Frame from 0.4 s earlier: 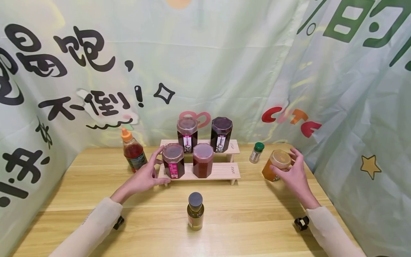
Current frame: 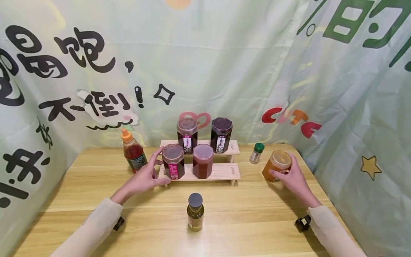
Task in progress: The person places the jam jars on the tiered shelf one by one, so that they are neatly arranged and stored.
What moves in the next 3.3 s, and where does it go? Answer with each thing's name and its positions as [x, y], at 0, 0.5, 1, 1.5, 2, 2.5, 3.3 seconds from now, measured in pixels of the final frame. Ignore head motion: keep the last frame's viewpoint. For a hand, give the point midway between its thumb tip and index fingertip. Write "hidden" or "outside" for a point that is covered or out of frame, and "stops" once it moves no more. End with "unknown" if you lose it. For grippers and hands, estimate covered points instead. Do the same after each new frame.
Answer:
orange jam jar: [277, 166] [276, 167] [271, 168] [260, 166] [244, 164] [236, 165] [232, 162]
right hand: [281, 162] [281, 162] [278, 163] [265, 161] [250, 160] [241, 161] [237, 160]

